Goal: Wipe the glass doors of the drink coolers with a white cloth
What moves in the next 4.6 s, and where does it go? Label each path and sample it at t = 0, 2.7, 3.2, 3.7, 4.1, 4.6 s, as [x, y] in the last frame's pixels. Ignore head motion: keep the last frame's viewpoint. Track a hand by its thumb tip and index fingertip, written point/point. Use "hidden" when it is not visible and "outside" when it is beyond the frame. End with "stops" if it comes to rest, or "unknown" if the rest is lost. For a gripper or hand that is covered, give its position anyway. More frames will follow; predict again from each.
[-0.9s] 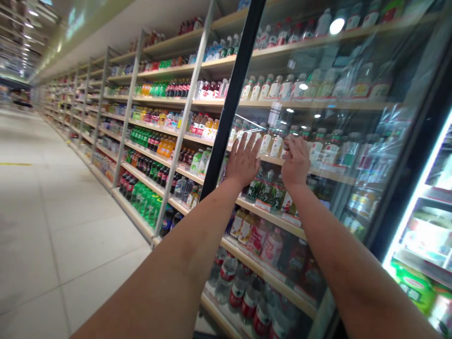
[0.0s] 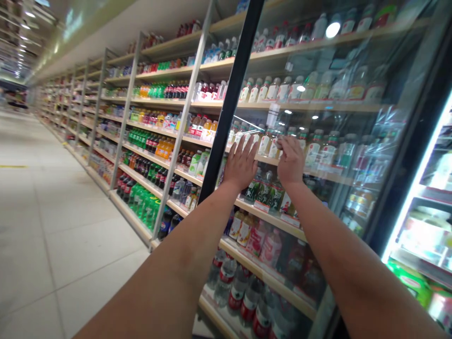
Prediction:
white cloth: [280, 143] hidden [376, 158] [332, 185] [258, 196] [269, 158]

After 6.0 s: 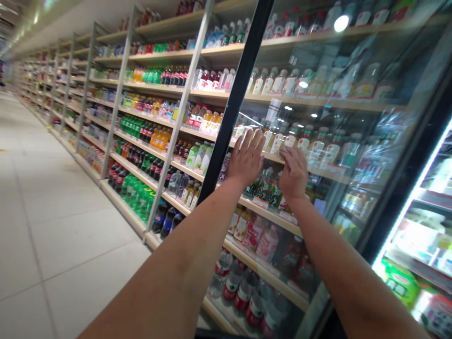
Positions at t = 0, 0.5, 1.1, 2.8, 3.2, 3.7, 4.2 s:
white cloth: [284, 151] [298, 147] [307, 161] hidden [311, 202] [280, 161] [278, 131]
right hand: [290, 158]/[279, 150] [300, 156]/[291, 147] [313, 165]/[304, 156] unknown

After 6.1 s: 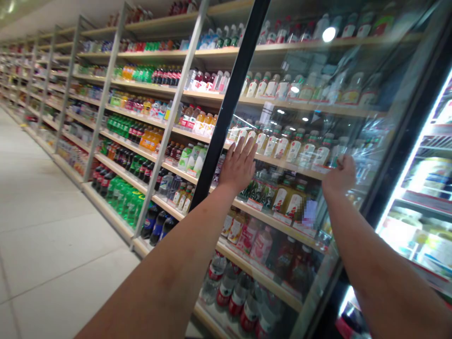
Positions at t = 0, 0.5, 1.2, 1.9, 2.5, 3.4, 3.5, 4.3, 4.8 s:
white cloth: [340, 162] [271, 163] [271, 172] [262, 141] [265, 175] [268, 161] [262, 132] [265, 162] [260, 142]
left hand: [253, 163]/[257, 144] [262, 182]/[278, 169] [265, 171]/[273, 169] [255, 152]/[266, 147] [259, 177]/[270, 175] [255, 168]/[275, 165] [252, 148]/[269, 138] [254, 171]/[270, 167] [253, 154]/[266, 149]
right hand: [339, 166]/[336, 152] [274, 181]/[279, 162] [283, 183]/[286, 167] stops

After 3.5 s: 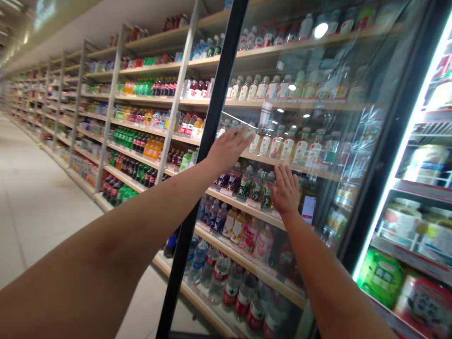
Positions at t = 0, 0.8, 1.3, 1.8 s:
white cloth: [247, 135] [252, 162] [246, 144] [245, 134]
left hand: [239, 150]/[254, 140] [242, 171]/[257, 167] [240, 156]/[252, 150] [236, 152]/[250, 141]

